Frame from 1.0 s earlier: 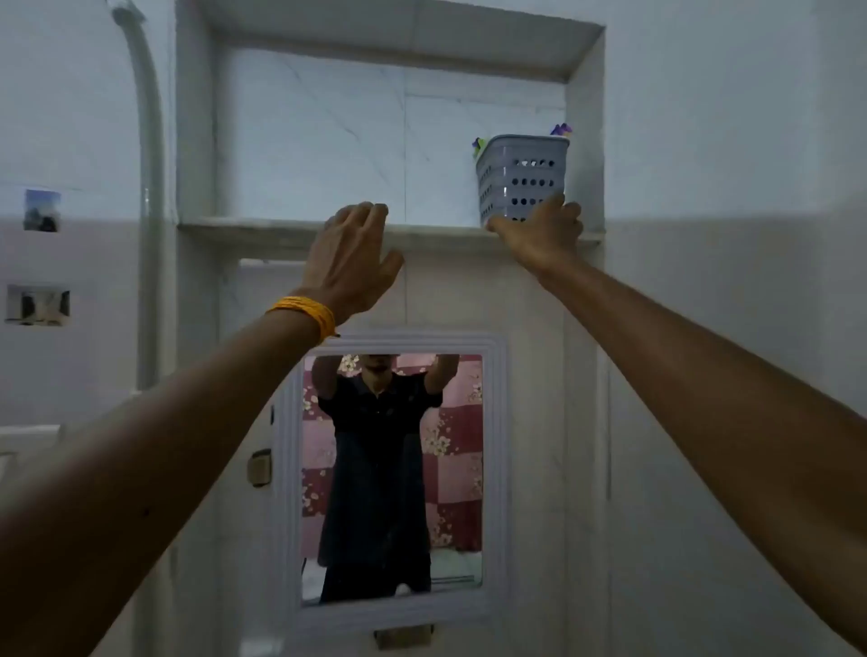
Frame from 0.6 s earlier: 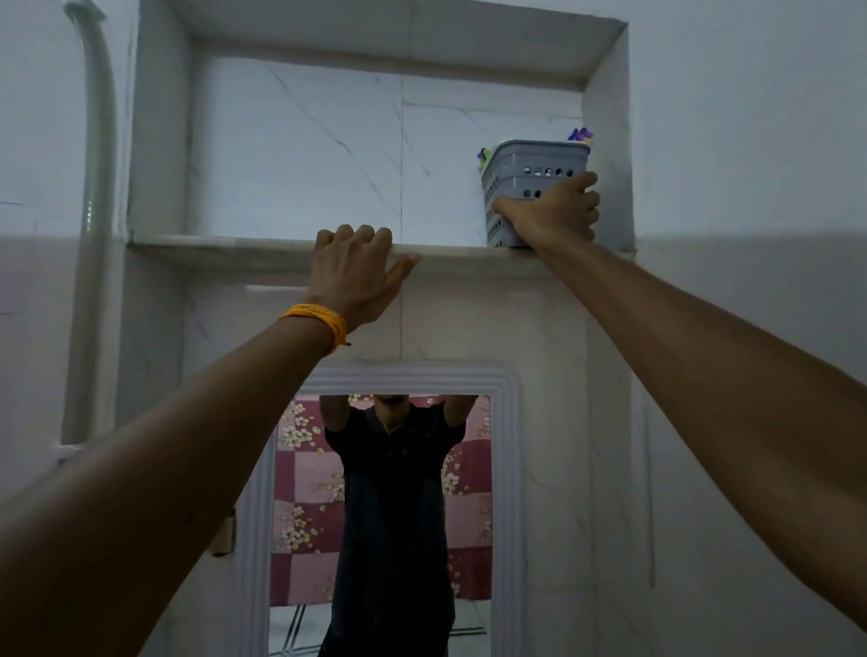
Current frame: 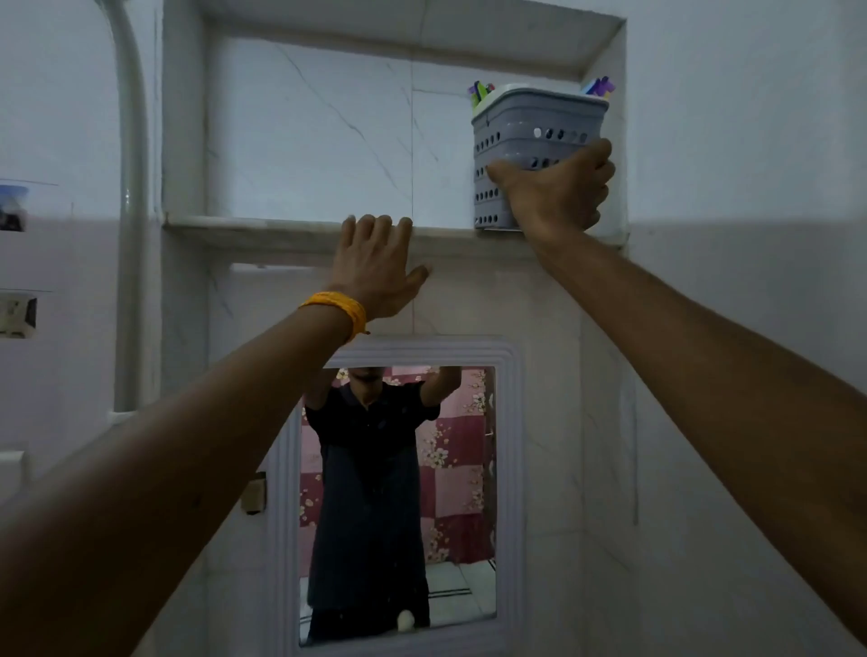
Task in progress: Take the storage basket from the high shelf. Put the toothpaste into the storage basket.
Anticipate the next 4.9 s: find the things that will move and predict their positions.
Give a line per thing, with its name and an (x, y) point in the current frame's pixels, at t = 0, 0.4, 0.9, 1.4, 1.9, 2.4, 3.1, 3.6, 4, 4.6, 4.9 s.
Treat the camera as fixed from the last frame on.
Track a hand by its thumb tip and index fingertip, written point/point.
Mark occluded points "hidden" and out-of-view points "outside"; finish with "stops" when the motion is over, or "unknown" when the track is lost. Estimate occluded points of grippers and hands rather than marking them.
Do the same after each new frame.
gray perforated storage basket: (538, 157) (525, 329) outside outside outside stops
left hand: (427, 265)/(401, 229) (390, 397)/(375, 362) outside outside outside outside outside outside outside outside outside
right hand: (489, 165)/(590, 148) (479, 349)/(575, 301) outside outside outside outside outside outside outside outside outside

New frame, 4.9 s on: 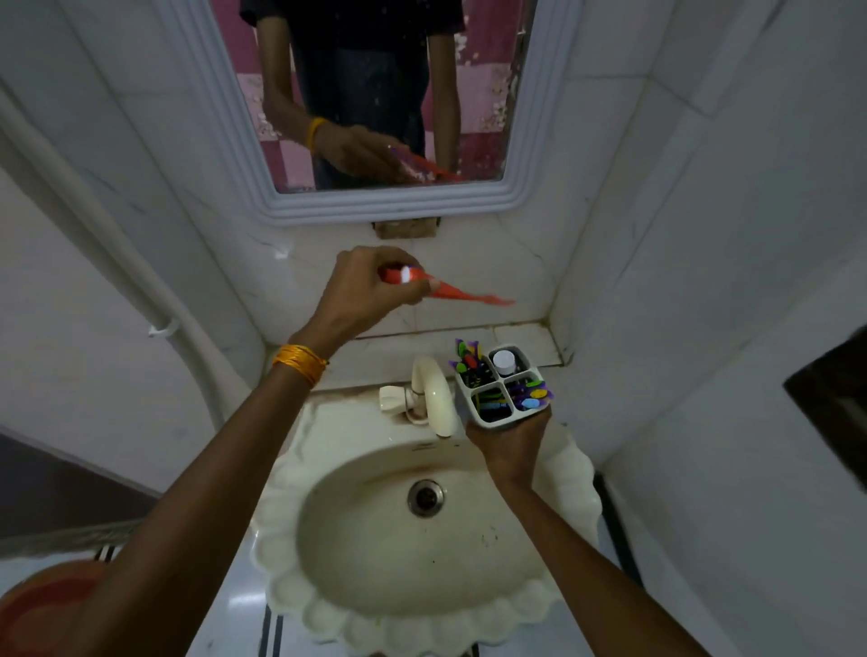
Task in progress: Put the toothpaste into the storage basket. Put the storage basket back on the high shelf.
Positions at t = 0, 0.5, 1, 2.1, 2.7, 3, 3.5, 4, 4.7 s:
gray perforated storage basket: (500, 389) (502, 388) (504, 387) (503, 381) (578, 162) outside hidden hidden hidden
red and blue toothpaste tube with white cap: (504, 364) (503, 363) (504, 363) (501, 354) (602, 76) outside hidden hidden hidden
red toothpaste tube with red cap: (442, 287) (479, 380) (489, 390) (489, 395) (579, 148) outside hidden hidden hidden
left hand: (431, 283)/(420, 274) (480, 361)/(452, 362) (504, 364)/(475, 347) (494, 358)/(472, 343) (463, 70)/(430, 82) outside unknown
right hand: (465, 425)/(518, 382) (461, 413)/(520, 380) (460, 416)/(525, 385) (463, 412)/(524, 381) (521, 183)/(619, 140) outside unknown

